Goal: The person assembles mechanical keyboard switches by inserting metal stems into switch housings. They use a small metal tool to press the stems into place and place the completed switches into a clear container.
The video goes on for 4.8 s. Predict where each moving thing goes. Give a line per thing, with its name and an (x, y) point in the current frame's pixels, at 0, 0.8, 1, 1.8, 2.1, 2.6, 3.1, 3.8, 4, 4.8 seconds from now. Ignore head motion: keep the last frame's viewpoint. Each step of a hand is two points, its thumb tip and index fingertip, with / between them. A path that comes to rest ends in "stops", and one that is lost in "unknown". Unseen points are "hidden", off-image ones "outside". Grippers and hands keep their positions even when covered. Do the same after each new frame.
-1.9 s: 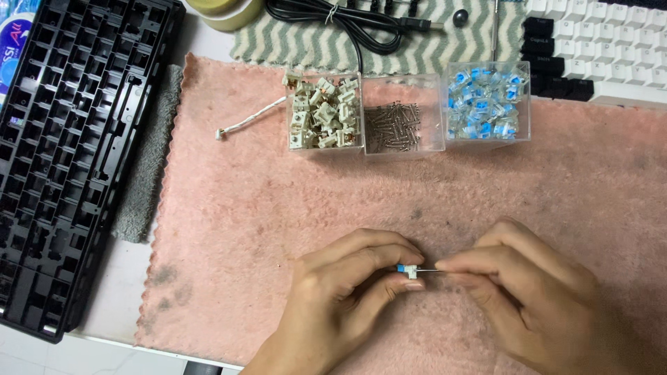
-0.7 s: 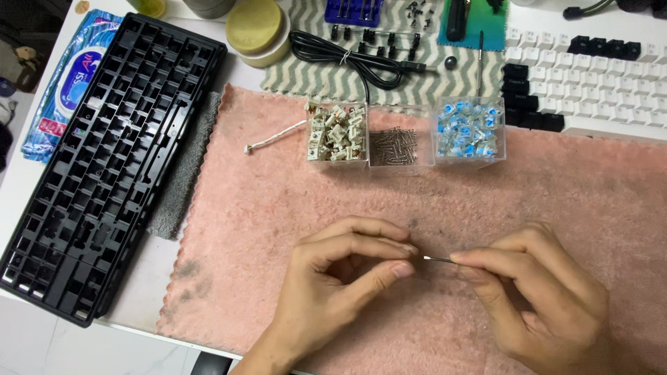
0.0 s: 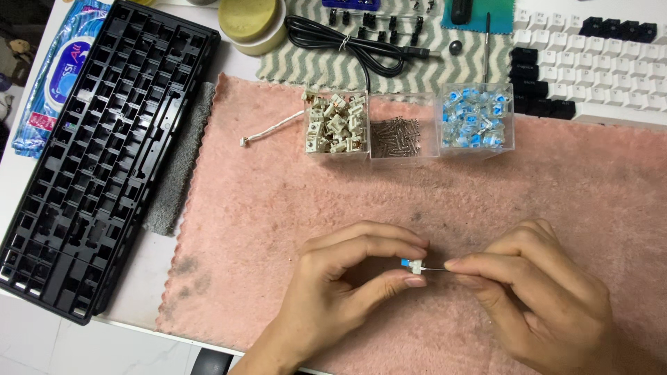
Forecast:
thin metal pry tool: (437, 270) (426, 269) (428, 264) (484, 166) (499, 72) (475, 64) (502, 68) (542, 74) (589, 50) (623, 202)
white and blue keyboard switch: (414, 266) (405, 269) (405, 266) (414, 152) (418, 100) (394, 81) hidden hidden hidden hidden
left hand: (423, 283)/(423, 258) (411, 279)/(418, 271) (415, 279)/(420, 262) (440, 210)/(446, 189) (416, 118)/(419, 77) (284, 68)/(257, 27) (233, 50)/(211, 17) (404, 125)/(391, 77) (342, 98)/(330, 60) (332, 131)/(336, 73)
right hand: (459, 273)/(452, 260) (475, 276)/(441, 265) (460, 271)/(442, 260) (436, 189)/(418, 150) (426, 89)/(421, 66) (404, 84)/(400, 72) (322, 143)/(290, 102) (436, 121)/(437, 91) (463, 89)/(472, 75) (574, 235)/(582, 241)

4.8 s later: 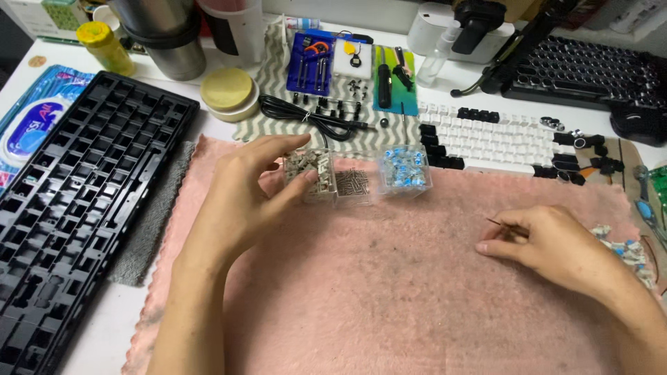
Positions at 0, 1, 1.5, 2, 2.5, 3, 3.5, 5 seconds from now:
thin metal pry tool: (502, 223) outside (583, 229) (496, 243) (406, 259) (436, 270) (439, 262) (382, 283)
white and blue keyboard switch: hidden hidden hidden hidden hidden hidden (376, 249) (368, 277)
handful of white and blue switches: hidden hidden (598, 251) (597, 242) (507, 244) (400, 246) (413, 244) (413, 244)
left hand: (315, 177)/(314, 138) (263, 126)/(274, 123) (303, 155)/(309, 153) (331, 162)/(339, 166) (387, 207)/(390, 208) (410, 270)/(404, 220) (386, 258)/(390, 242) (374, 288)/(374, 271)
right hand: (480, 250)/(486, 254) (641, 207)/(608, 194) (572, 263)/(587, 233) (585, 246)/(587, 228) (386, 288)/(382, 271) (403, 269)/(399, 233) (450, 263)/(422, 256) (397, 292)/(386, 276)

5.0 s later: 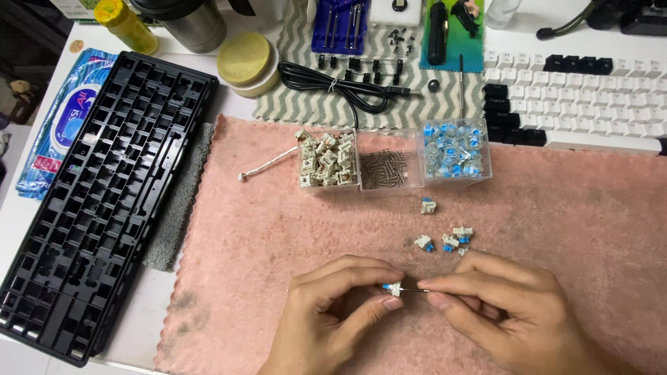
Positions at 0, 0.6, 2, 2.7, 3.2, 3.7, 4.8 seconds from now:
thin metal pry tool: (415, 290) (415, 294) (422, 304) (417, 308) (416, 309) (414, 310) (419, 315)
white and blue keyboard switch: (393, 289) (393, 295) (398, 300) (397, 307) (396, 308) (394, 312) (406, 316)
left hand: (400, 303)/(402, 281) (400, 307)/(406, 288) (406, 322)/(402, 291) (403, 315)/(409, 305) (401, 314)/(406, 305) (404, 324)/(407, 307) (410, 322)/(417, 306)
right hand: (433, 302)/(421, 282) (434, 305)/(422, 294) (441, 310)/(434, 297) (439, 321)/(428, 306) (439, 318)/(426, 305) (441, 327)/(422, 308) (430, 327)/(427, 325)

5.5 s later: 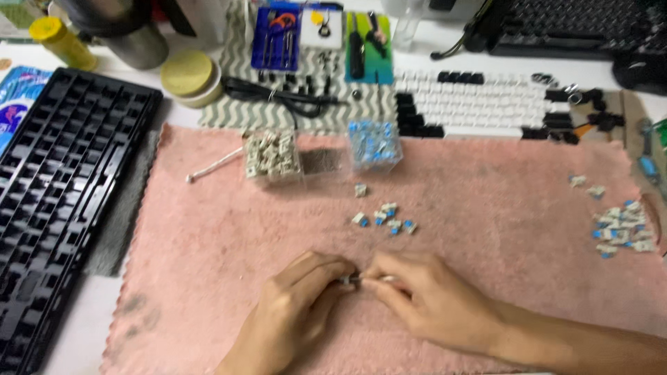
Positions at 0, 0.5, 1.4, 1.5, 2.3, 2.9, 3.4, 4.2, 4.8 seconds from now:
thin metal pry tool: (365, 278) (351, 281) (356, 245) (357, 227) (362, 104) (354, 135) (346, 130) (340, 129) (320, 140)
white and blue keyboard switch: (347, 280) (338, 280) (337, 258) (335, 239) (326, 124) (316, 135) (320, 133) (318, 129) (299, 142)
left hand: (345, 284)/(353, 273) (346, 282)/(349, 280) (342, 267)/(339, 249) (337, 224)/(340, 197) (331, 135)/(326, 112) (317, 145)/(316, 126) (316, 147)/(319, 124) (306, 142)/(310, 128) (213, 78)/(200, 57)
right hand: (365, 287)/(370, 291) (358, 289)/(378, 298) (352, 263)/(341, 245) (345, 215)/(338, 202) (333, 127)/(322, 111) (322, 131)/(317, 122) (323, 134)/(323, 122) (328, 135)/(321, 120) (306, 149)/(296, 135)

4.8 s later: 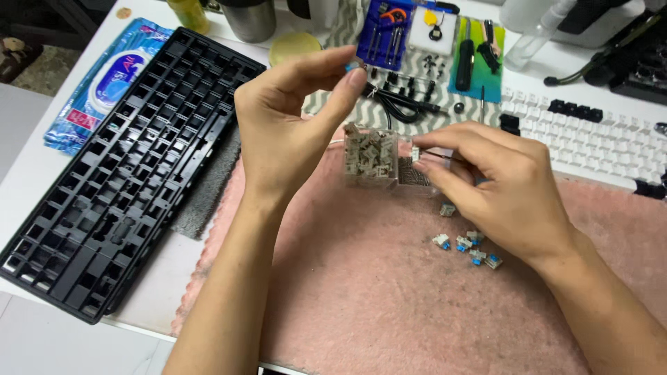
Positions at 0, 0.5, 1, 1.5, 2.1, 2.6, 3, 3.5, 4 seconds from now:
thin metal pry tool: (440, 155) (402, 125) (416, 108) (471, 128) (531, 149) (550, 224) (532, 229) (559, 288) (524, 283)
white and blue keyboard switch: (416, 153) (384, 132) hidden hidden hidden hidden hidden hidden hidden
white and blue keyboard switch: (442, 242) (442, 242) (442, 242) (442, 242) (442, 242) (442, 242) (445, 245) (473, 285) (474, 310)
clear switch top with blue stem: (352, 69) (327, 68) (352, 105) (439, 120) hidden hidden hidden hidden hidden
left hand: (361, 74)/(353, 51) (332, 76)/(335, 52) (360, 115)/(363, 96) (427, 150)/(433, 93) (359, 134)/(368, 115) (433, 184)/(427, 187) (433, 250)/(442, 243) (474, 297)/(481, 285) (465, 311)/(485, 307)
right hand: (422, 161)/(416, 145) (395, 131)/(382, 121) (394, 118)/(379, 93) (437, 137)/(441, 120) (496, 153)/(492, 134) (518, 226)/(504, 196) (535, 239)/(516, 222) (532, 298)/(538, 285) (505, 297)/(508, 283)

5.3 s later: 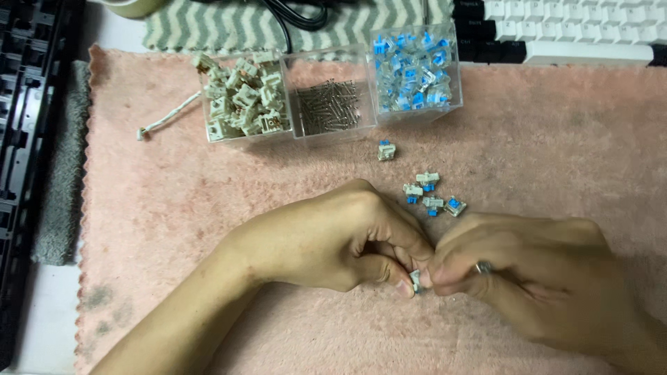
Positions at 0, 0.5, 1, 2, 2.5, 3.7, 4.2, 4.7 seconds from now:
thin metal pry tool: (467, 271) (503, 214) (506, 237) (530, 231) (510, 221) (546, 183) (508, 159) (513, 81)
white and blue keyboard switch: (417, 280) (427, 275) (443, 255) (445, 236) (434, 231) (441, 211) (373, 114) (335, 77)
left hand: (407, 283)/(429, 283) (423, 298)/(443, 280) (444, 278)/(464, 248) (451, 265)/(465, 240) (447, 254)/(456, 237) (452, 245)/(466, 206) (379, 141)/(394, 75) (327, 106)/(335, 43)
right hand: (442, 287)/(439, 283) (487, 229)/(496, 213) (477, 247)/(485, 237) (505, 240)/(523, 223) (486, 228)/(508, 214) (530, 199)/(511, 177) (396, 129)/(382, 93) (351, 100)/(346, 52)

